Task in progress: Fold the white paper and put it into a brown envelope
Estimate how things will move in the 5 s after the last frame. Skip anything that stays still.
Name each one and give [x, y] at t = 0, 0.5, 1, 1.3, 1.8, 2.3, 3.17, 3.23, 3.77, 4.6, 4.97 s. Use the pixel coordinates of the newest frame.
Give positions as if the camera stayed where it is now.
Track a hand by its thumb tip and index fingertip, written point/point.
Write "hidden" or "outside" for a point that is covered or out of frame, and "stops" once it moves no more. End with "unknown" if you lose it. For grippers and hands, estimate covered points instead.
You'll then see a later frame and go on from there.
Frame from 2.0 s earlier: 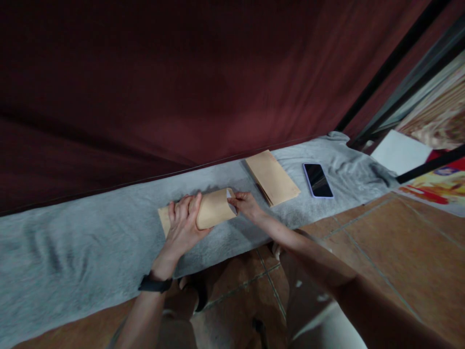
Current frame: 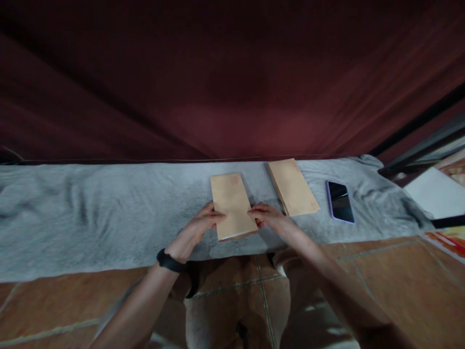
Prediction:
brown envelope: [232, 205] [233, 202] [233, 202] [233, 202] [233, 202] [233, 202] [230, 194] [233, 194] [234, 198] stops
left hand: [227, 216]/[224, 207] [226, 214]/[220, 196] [231, 202]/[230, 190] [243, 185]/[245, 175] [243, 195]/[246, 184] [245, 225]/[250, 211] [247, 230]/[254, 221] [248, 228]/[254, 220] [255, 240]/[253, 224] [258, 257]/[255, 226] [257, 256]/[255, 226]
right hand: [249, 214]/[250, 215] [250, 203]/[247, 196] [238, 211]/[239, 194] [238, 211]/[239, 195] [253, 197]/[244, 193] [251, 196]/[244, 191] unknown

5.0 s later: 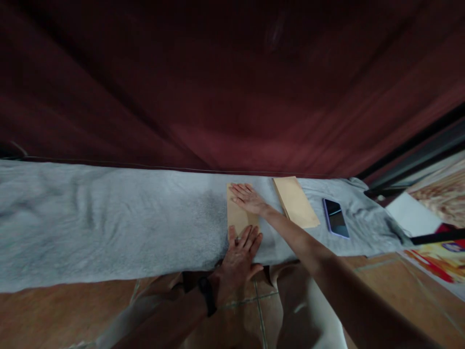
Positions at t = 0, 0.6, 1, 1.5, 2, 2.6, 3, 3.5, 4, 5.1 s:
left hand: [264, 267]/[263, 237] [234, 223]/[236, 213] [238, 196]/[239, 186] [247, 206]/[252, 198] [253, 220]/[257, 209] [258, 243]/[259, 223] [259, 246]/[259, 226] [258, 242]/[260, 229] [253, 237]/[258, 230] [239, 234]/[237, 231]
right hand: [234, 200]/[230, 190] [239, 231]/[229, 225] [237, 246]/[229, 229] [250, 226]/[244, 233] [260, 211]/[255, 217] [254, 208]/[247, 205] [251, 209]/[247, 200] [253, 210]/[248, 200] [256, 221]/[249, 212] [258, 232]/[254, 229]

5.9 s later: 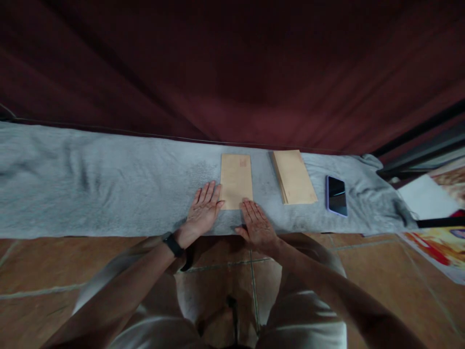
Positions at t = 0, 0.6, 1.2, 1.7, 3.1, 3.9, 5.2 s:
left hand: [222, 203]/[219, 187] [235, 222]/[240, 209] [233, 220]/[236, 208] [232, 219]/[237, 208] [230, 219]/[236, 207] [230, 220]/[236, 206] [219, 186]/[215, 173]
right hand: [236, 230]/[242, 206] [241, 226]/[248, 206] [234, 210]/[238, 192] [250, 206]/[240, 200] [251, 216]/[249, 206] [243, 224]/[244, 205] unknown

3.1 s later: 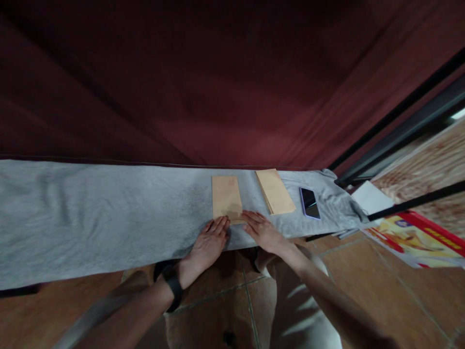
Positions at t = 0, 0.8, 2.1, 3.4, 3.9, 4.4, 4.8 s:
left hand: [225, 236]/[230, 223] [225, 237]/[229, 223] [215, 204]/[209, 193] [226, 196]/[227, 189] [230, 191]/[234, 183] [233, 211]/[239, 200] [238, 226]/[244, 215]
right hand: [244, 229]/[241, 221] [238, 238]/[237, 220] unknown

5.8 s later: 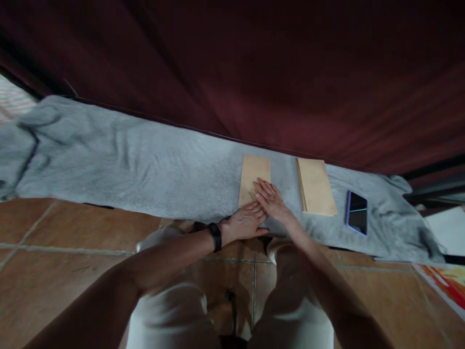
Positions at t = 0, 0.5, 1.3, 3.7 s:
left hand: [269, 232]/[270, 214] [269, 233]/[274, 211] [267, 230]/[271, 212] [247, 197]/[246, 196]
right hand: [257, 196]/[253, 184] [251, 181]/[252, 168] [248, 191]/[243, 179] [271, 199]/[265, 195]

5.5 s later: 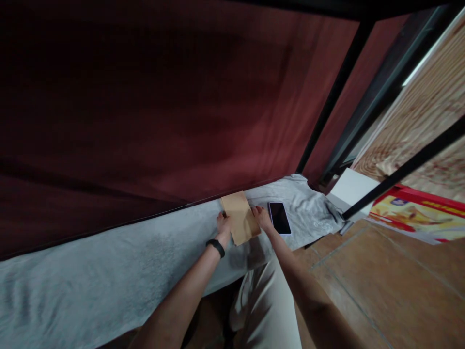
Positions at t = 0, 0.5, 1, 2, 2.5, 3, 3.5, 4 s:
smartphone in purple case: [279, 217] [279, 217] [279, 217] [279, 217] [274, 228] [203, 317] outside [179, 348]
right hand: [254, 210]/[251, 210] [245, 216]/[243, 211] [246, 212]/[244, 208] [270, 229]/[286, 216] [274, 238]/[285, 225] [210, 344]/[228, 293] outside/[196, 312] outside/[195, 313]

